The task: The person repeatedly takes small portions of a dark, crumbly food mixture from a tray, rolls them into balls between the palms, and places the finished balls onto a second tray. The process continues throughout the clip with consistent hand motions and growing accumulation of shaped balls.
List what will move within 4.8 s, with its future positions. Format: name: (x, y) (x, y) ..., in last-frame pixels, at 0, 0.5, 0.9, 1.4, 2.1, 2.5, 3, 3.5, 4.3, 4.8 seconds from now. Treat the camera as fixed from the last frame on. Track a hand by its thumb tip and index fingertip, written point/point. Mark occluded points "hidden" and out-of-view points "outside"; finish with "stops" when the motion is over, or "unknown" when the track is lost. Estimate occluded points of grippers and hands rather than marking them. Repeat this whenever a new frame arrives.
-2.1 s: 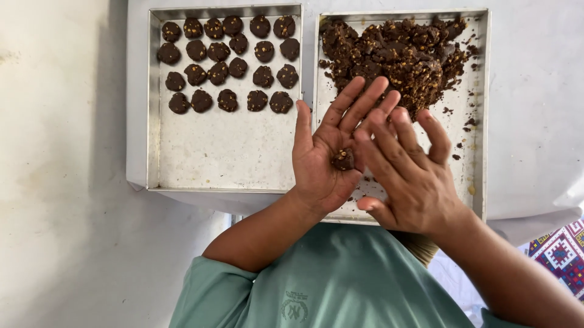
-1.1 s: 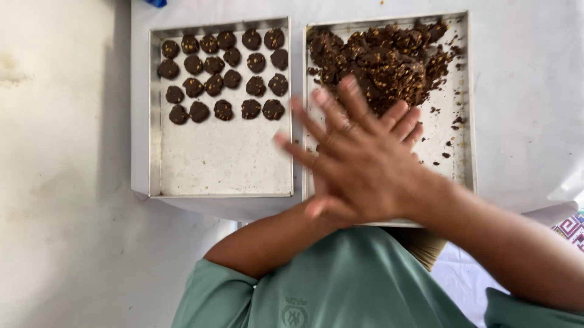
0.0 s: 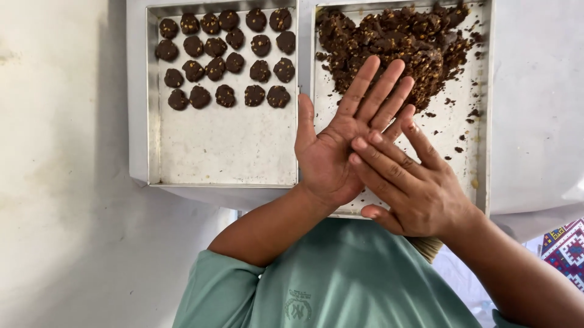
dark chocolate nut dough ball: (358, 152) (352, 145) (346, 144) (342, 145) (345, 141) (344, 145) (342, 147) (341, 141) (337, 149) (349, 146)
left hand: (301, 95)/(374, 60) (294, 98)/(367, 60) (291, 96)/(362, 58) (301, 95)/(373, 61) (310, 93)/(376, 65) (308, 93)/(377, 63) (301, 94)/(374, 63) (298, 93)/(370, 63) (300, 96)/(376, 66) (300, 96)/(376, 66)
right hand: (363, 216)/(352, 158) (356, 208)/(352, 150) (357, 203)/(353, 155) (350, 203)/(343, 156) (348, 204)/(348, 144) (352, 199)/(349, 145) (346, 200)/(346, 148) (347, 191)/(336, 154) (351, 188)/(338, 151) (364, 162)/(360, 116)

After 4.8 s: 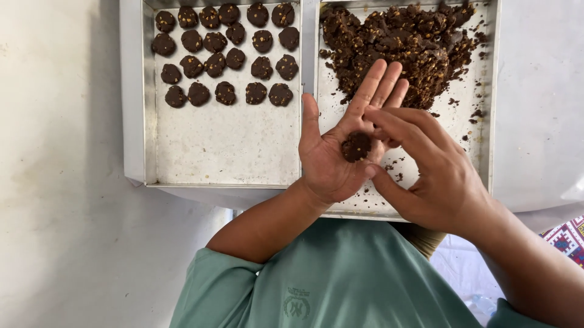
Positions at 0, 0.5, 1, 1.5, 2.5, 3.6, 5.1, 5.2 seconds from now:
dark chocolate nut dough ball: (356, 147) (352, 157) (347, 163) (352, 168) (179, 126) (168, 118) hidden (171, 119)
left hand: (306, 95)/(384, 65) (301, 93)/(374, 63) (298, 94)/(374, 62) (300, 94)/(372, 66) (179, 129)/(172, 116) (174, 113)/(171, 99) (171, 98)/(181, 99) (167, 93)/(175, 93)
right hand: (372, 163)/(370, 117) (357, 175)/(362, 120) (358, 166)/(351, 162) (350, 181)/(345, 152) (355, 161)/(361, 121) (370, 155)/(368, 131) (365, 152)/(361, 129) (365, 152)/(361, 129)

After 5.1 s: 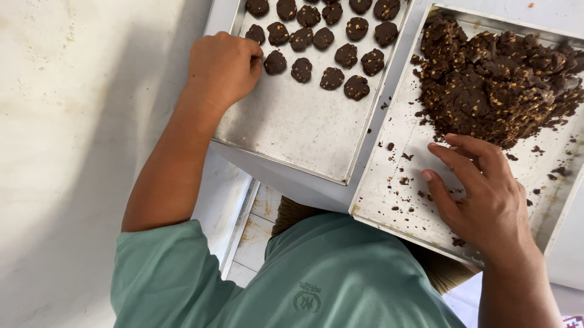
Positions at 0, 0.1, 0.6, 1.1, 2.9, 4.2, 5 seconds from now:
left hand: (249, 59)/(256, 63) (247, 53)/(254, 55) (250, 56)/(257, 64) (371, 133)/(372, 126) (463, 272)/(408, 301) outside (448, 127)/(489, 128)
right hand: (430, 171)/(435, 147) (430, 171)/(435, 147) (434, 172)/(438, 148) (472, 178)/(478, 158) (477, 180)/(467, 174) (490, 155)/(487, 145) (472, 175)/(472, 165)

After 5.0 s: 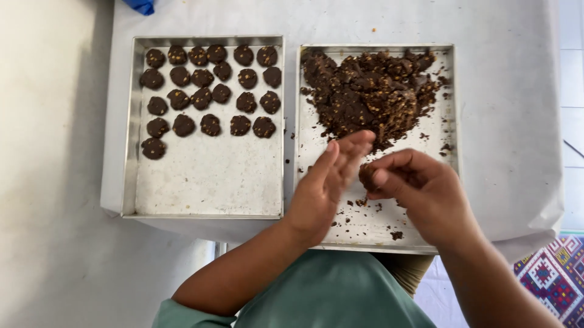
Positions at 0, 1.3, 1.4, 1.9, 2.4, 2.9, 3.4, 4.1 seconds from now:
dark chocolate nut dough ball: (369, 178) (379, 187) (380, 188) (396, 186) (413, 184) (393, 182) hidden hidden
left hand: (334, 147)/(369, 137) (323, 147)/(373, 148) (323, 149)/(368, 145) (323, 150)/(358, 146) (326, 153)/(359, 152) (319, 150)/(353, 155) (313, 145)/(354, 157) (316, 148)/(336, 190)
right hand: (375, 179)/(373, 169) (357, 188)/(346, 177) (383, 171)/(369, 183) (401, 157)/(397, 181) (406, 153)/(407, 195) (400, 155)/(390, 177) (332, 208)/(329, 174) (390, 203)/(387, 185)

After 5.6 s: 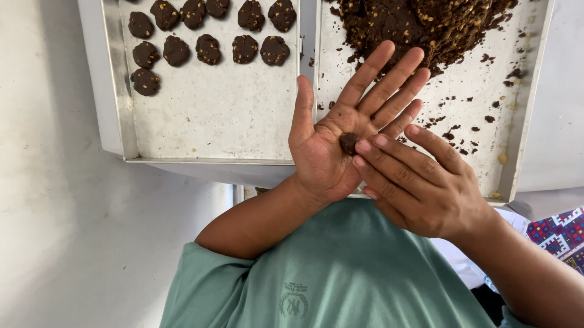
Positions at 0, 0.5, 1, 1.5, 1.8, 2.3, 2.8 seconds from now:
dark chocolate nut dough ball: (349, 143) (354, 140) (351, 140) (348, 139) (350, 145) (351, 158) (358, 159)
left hand: (300, 79)/(390, 47) (312, 83)/(400, 50) (312, 85)/(401, 53) (293, 78)/(386, 45) (299, 81)/(399, 52) (303, 86)/(418, 64) (298, 88)/(411, 56)
right hand: (364, 187)/(356, 159) (362, 187)/(355, 147) (352, 205)/(347, 152) (378, 213)/(367, 155) (380, 197)/(356, 155) (385, 217)/(354, 181) (411, 170)/(401, 137)

